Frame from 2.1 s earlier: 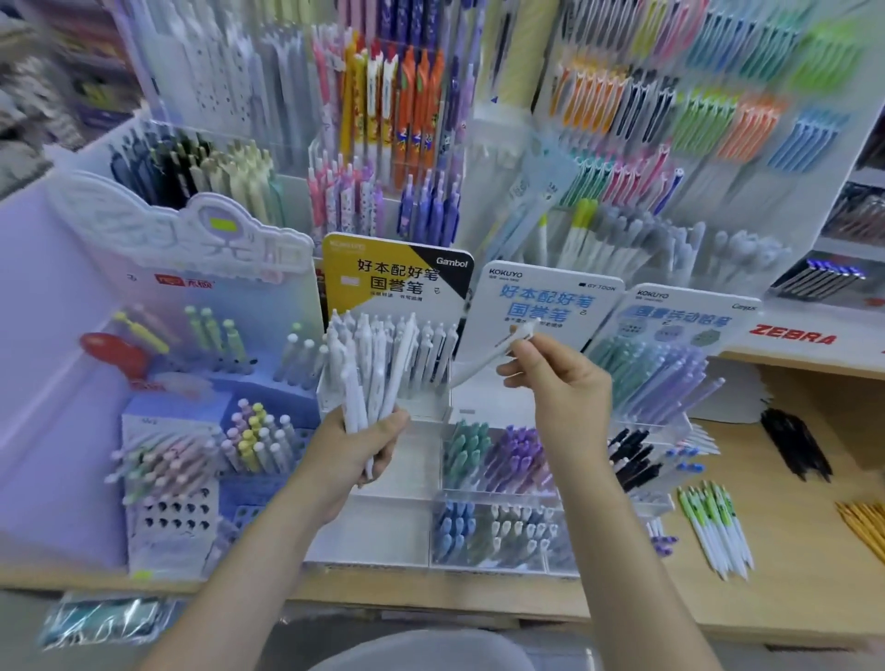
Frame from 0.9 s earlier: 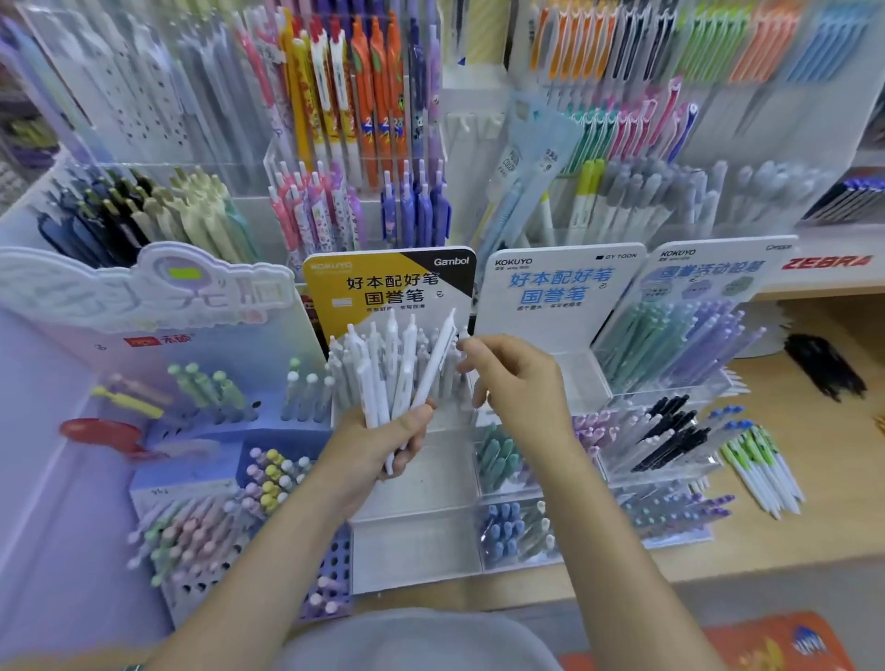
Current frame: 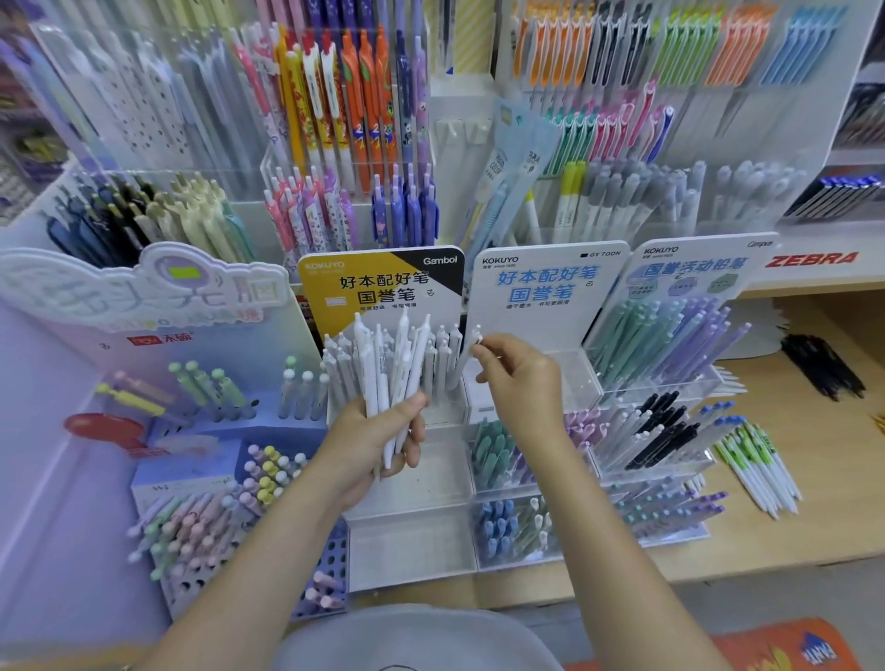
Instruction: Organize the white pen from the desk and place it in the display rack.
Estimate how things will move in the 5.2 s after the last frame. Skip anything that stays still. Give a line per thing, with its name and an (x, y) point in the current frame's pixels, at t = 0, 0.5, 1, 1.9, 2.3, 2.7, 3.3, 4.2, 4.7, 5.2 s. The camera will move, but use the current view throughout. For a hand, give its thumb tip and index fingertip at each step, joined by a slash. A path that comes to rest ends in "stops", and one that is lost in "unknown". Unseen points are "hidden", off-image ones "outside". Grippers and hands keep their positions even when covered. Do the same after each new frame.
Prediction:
bunch of white pens: (389, 380) (387, 380) (305, 410) (257, 407) (260, 404) (283, 407) (266, 417) (279, 407) (286, 400) (285, 398)
white pen: hidden (423, 366) (384, 386) (325, 389) hidden hidden hidden hidden hidden hidden
white pen: hidden hidden hidden hidden (294, 404) (335, 394) (336, 378) hidden hidden hidden
white pen: hidden hidden hidden hidden hidden hidden hidden (320, 391) (373, 369) (360, 390)
left hand: (424, 396)/(425, 406) (423, 403)/(412, 408) (339, 423)/(338, 426) (280, 419)/(295, 425) (293, 424)/(291, 419) (304, 419)/(316, 420) (290, 423)/(314, 420) (314, 423)/(325, 423) (300, 400)/(324, 413) (304, 402)/(321, 417)
right hand: (478, 348)/(476, 345) (453, 349)/(452, 353) (407, 365)/(396, 362) (336, 374)/(333, 373) (332, 373)/(326, 374) (358, 370)/(345, 362) (343, 353)/(344, 357) (333, 371)/(332, 371) (401, 346)/(397, 346) (365, 381)/(366, 380)

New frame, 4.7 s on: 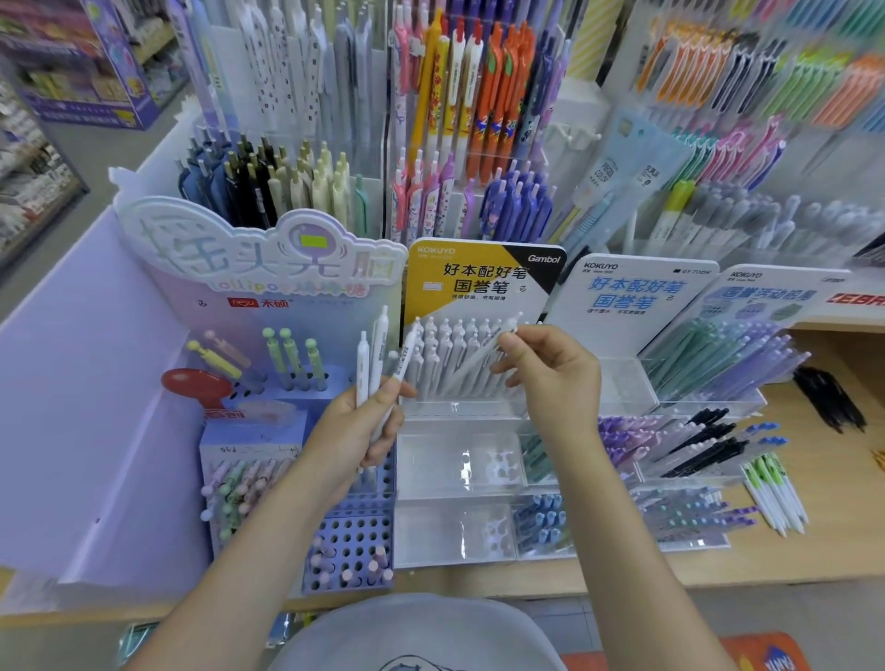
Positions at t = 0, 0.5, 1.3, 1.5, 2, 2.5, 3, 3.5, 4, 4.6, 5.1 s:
bunch of white pens: (378, 378) (379, 376) (403, 369) (400, 360) (399, 368) (412, 381) (431, 378) (432, 383) (433, 391) (468, 402) (509, 358)
white pen: (476, 357) (443, 376) hidden hidden hidden hidden hidden hidden hidden hidden hidden
white pen: hidden (405, 367) (482, 359) (499, 347) (466, 371) hidden hidden hidden hidden hidden hidden
white pen: hidden hidden hidden hidden (412, 352) (446, 365) (472, 379) (494, 358) (487, 374) hidden hidden
left hand: (394, 379)/(411, 394) (399, 381)/(410, 398) (427, 383)/(438, 403) (417, 370)/(421, 391) (413, 373)/(424, 395) (443, 385)/(457, 404) (462, 379)/(472, 402) (433, 377)/(445, 387) (435, 386)/(447, 389) (473, 396)/(479, 392) (462, 403)/(441, 326)
right hand: (504, 338)/(504, 337) (450, 367)/(449, 366) (521, 336)/(513, 335) (529, 327)/(525, 323) (473, 360)/(471, 356) (483, 352)/(468, 343) (498, 361)/(490, 358) (513, 346)/(514, 343) (493, 358)/(492, 354) (488, 366)/(485, 368) (517, 347)/(517, 335)

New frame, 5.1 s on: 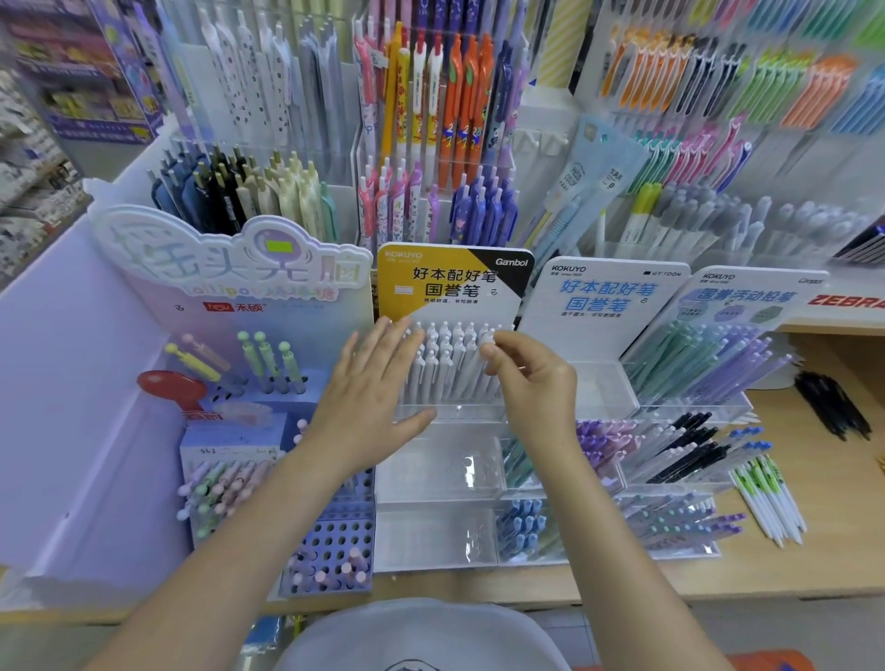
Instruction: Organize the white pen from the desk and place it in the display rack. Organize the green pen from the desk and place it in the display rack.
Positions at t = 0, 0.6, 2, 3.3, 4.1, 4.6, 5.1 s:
bunch of white pens: (477, 360) (456, 373) hidden hidden hidden hidden hidden
bunch of green and white pens: (769, 499) (769, 499) (769, 499) (774, 496) (790, 491) (846, 488) outside
left hand: (432, 405)/(413, 329) (432, 392)/(413, 329) (871, 512)/(848, 491) (781, 484)/(770, 476) (788, 473)/(783, 486) (878, 478)/(858, 475) outside
right hand: (485, 349)/(485, 338) (457, 366)/(462, 361) outside (791, 487)/(783, 474) (809, 483)/(796, 476) (869, 479)/(853, 471) outside

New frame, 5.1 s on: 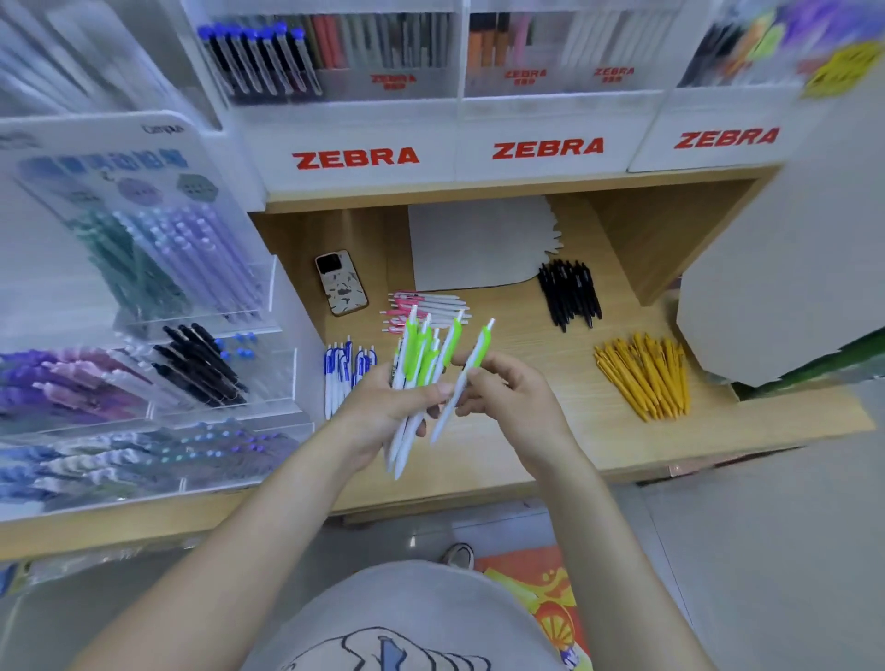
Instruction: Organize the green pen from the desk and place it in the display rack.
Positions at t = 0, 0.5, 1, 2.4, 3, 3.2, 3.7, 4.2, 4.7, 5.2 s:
bunch of green and white pens: (416, 387) outside outside outside outside outside outside outside outside outside
green and white pen: (463, 378) outside outside outside stops
left hand: (457, 390)/(442, 377) (12, 549)/(15, 513) outside outside outside outside outside outside outside outside
right hand: (471, 375)/(452, 369) (30, 528)/(10, 535) outside outside outside outside outside outside outside outside

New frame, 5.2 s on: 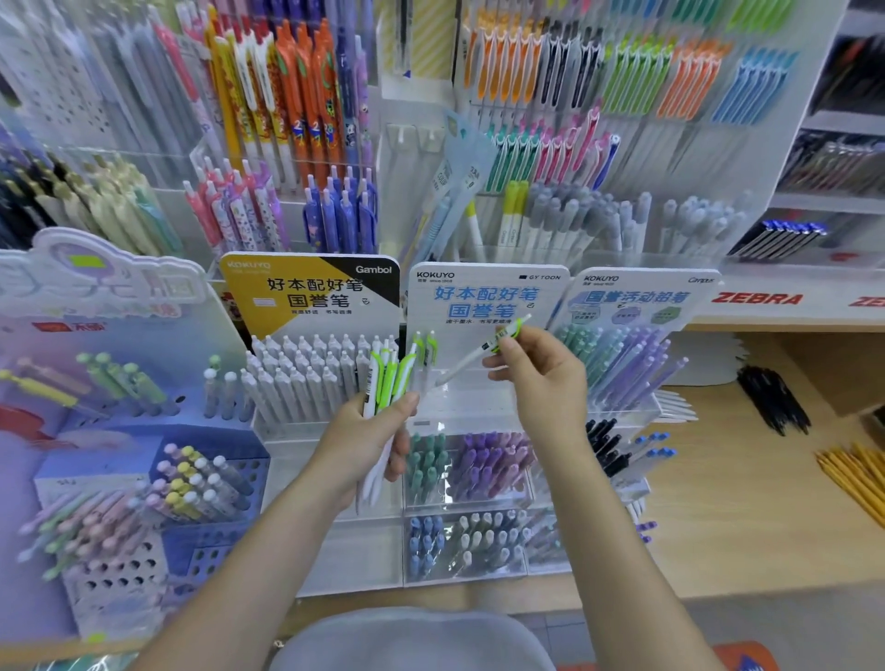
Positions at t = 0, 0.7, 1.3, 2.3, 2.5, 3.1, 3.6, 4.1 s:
bunch of green and white pens: (384, 408) (372, 406) (381, 411) (353, 411) (353, 414) (378, 413) (375, 414) (371, 406)
green and white pen: (478, 353) (444, 356) (443, 350) (443, 350) (443, 350) (443, 350) (443, 350) hidden
green and white pen: hidden hidden hidden hidden hidden (415, 413) (447, 385) (440, 357)
left hand: (413, 393)/(409, 412) (408, 400)/(398, 411) (424, 396)/(413, 406) (382, 396)/(398, 400) (382, 400)/(396, 403) (418, 414)/(425, 415) (406, 397)/(425, 407) (393, 399)/(408, 408)
right hand: (506, 343)/(497, 333) (446, 356)/(445, 346) (420, 378)/(422, 387) (423, 369)/(422, 367) (417, 371)/(423, 370) (426, 379)/(430, 390) (464, 361)/(461, 353) (452, 345)/(447, 333)

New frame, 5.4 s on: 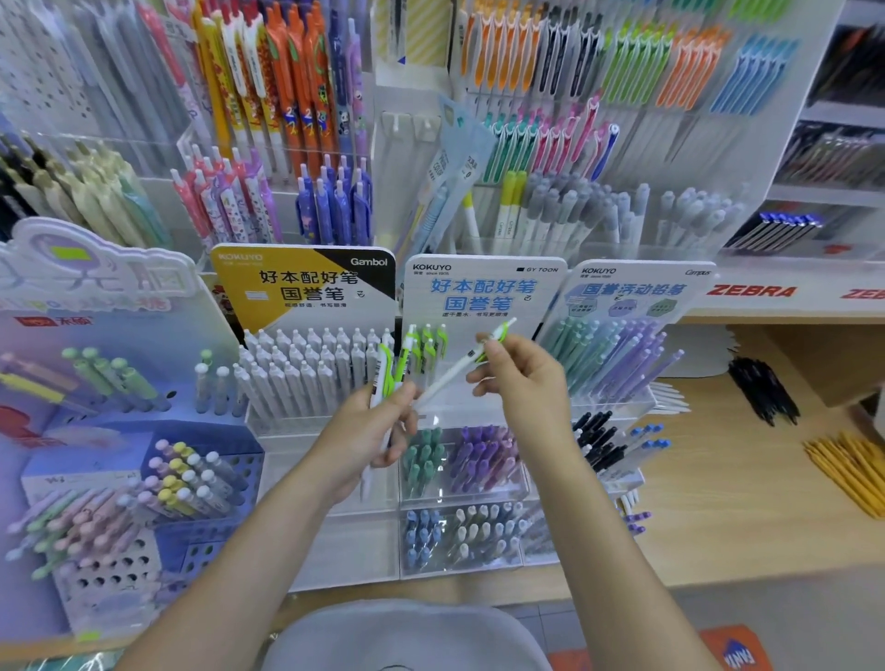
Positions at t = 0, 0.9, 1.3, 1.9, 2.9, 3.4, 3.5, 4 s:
bunch of green and white pens: (386, 398) (370, 382) (375, 382) (380, 384) (365, 398) (363, 398) (361, 395) (387, 393)
green and white pen: (465, 362) (454, 344) (449, 347) (439, 364) hidden hidden hidden hidden
green and white pen: hidden (388, 352) (394, 352) (404, 356) (446, 358) (420, 371) (415, 375) hidden
left hand: (410, 385)/(418, 397) (389, 382)/(401, 397) (393, 383)/(403, 400) (404, 386)/(399, 400) (383, 403)/(398, 411) (381, 412)/(392, 418) (379, 406)/(396, 412) (401, 399)/(412, 412)
right hand: (489, 344)/(476, 343) (467, 335)/(458, 323) (460, 337)/(453, 331) (442, 364)/(446, 359) (470, 349)/(466, 340) (422, 372)/(419, 362) (416, 377)/(416, 368) (429, 379)/(423, 379)

